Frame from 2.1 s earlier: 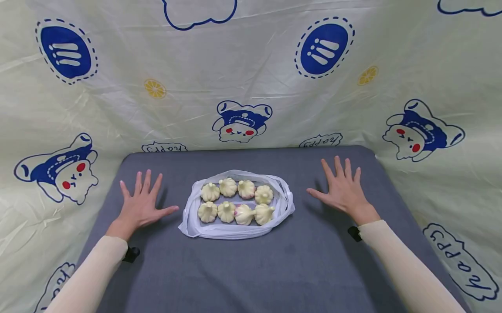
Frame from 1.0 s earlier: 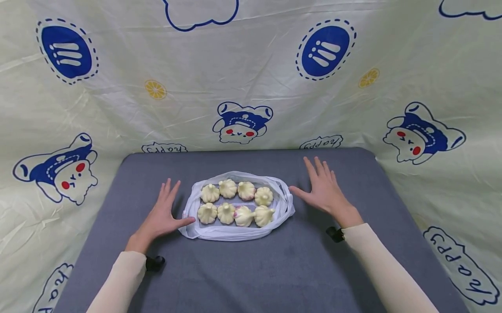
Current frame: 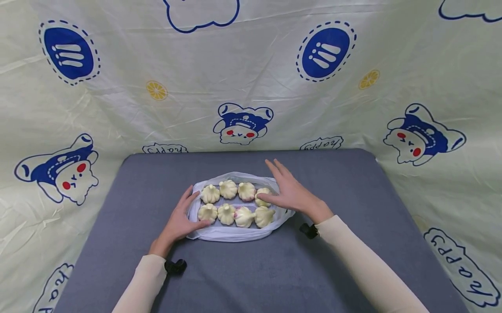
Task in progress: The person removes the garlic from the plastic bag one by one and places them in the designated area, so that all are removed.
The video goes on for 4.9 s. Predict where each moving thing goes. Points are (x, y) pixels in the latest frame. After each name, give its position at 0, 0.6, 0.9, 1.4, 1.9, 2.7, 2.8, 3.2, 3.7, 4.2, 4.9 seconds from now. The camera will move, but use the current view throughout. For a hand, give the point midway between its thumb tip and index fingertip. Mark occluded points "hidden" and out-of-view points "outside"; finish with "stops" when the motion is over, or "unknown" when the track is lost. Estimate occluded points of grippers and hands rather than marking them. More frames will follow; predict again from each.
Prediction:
right hand: (270, 177) (248, 176) (236, 177) (225, 181) (222, 186) (220, 192) (221, 193) (220, 194) (220, 196) (220, 191) (221, 183)

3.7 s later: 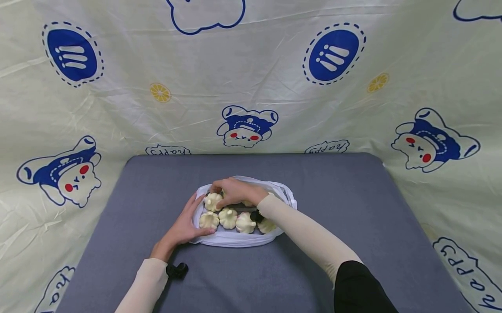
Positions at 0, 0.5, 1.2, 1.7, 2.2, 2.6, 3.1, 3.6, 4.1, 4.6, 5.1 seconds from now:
white garlic bulb: (213, 202) (215, 197) (214, 189) (228, 181) (250, 177) (273, 179) (300, 188) (302, 193) stops
right hand: (223, 199) (223, 195) (224, 187) (238, 179) (262, 174) (286, 178) (312, 187) (314, 191) (313, 195) (315, 194) (319, 187)

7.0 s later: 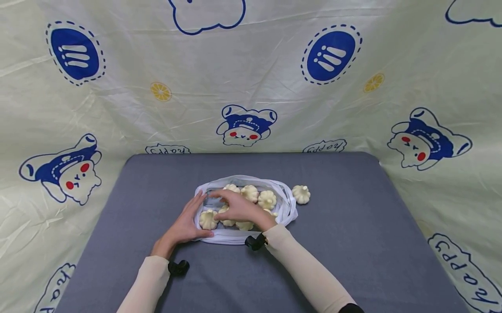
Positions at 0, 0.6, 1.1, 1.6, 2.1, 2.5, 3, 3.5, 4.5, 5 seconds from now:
white garlic bulb: (209, 220) (208, 219) (209, 219) (210, 210) (230, 197) (246, 193) (269, 186) (295, 183) (321, 191) (321, 193)
right hand: (221, 205) (219, 214) (219, 217) (221, 208) (243, 195) (259, 192) (282, 187) (306, 184) (333, 190) (332, 192)

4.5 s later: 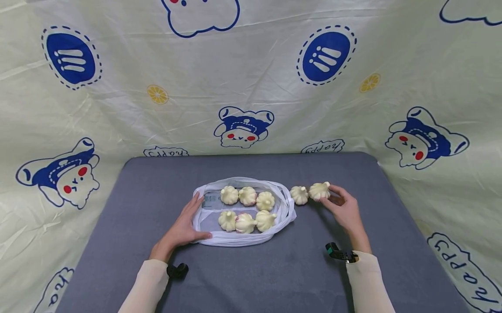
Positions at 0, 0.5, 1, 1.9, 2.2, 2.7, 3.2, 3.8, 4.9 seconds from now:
right hand: (331, 190) (331, 192) (329, 193) (328, 194) (329, 195) (330, 195) (330, 190) (302, 178) (235, 203)

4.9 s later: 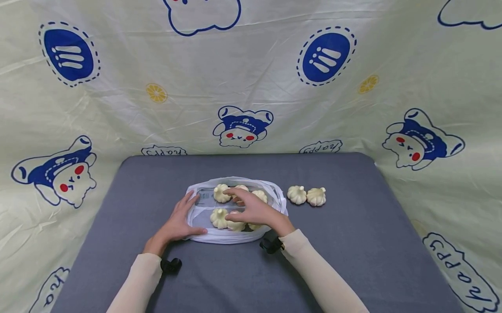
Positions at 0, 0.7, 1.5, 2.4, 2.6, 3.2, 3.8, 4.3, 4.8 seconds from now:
white garlic bulb: (220, 218) (220, 218) (218, 219) (219, 209) (220, 204) (242, 191) (279, 181) (311, 179) (333, 182)
right hand: (234, 203) (228, 210) (228, 215) (228, 206) (230, 202) (253, 189) (291, 179) (322, 177) (343, 179)

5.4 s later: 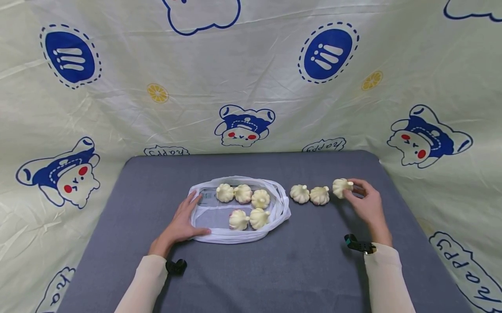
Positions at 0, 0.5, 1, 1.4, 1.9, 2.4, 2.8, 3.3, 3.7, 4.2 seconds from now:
right hand: (353, 184) (352, 187) (350, 188) (348, 189) (348, 188) (353, 184) (351, 178) (323, 179) (290, 188) (260, 200)

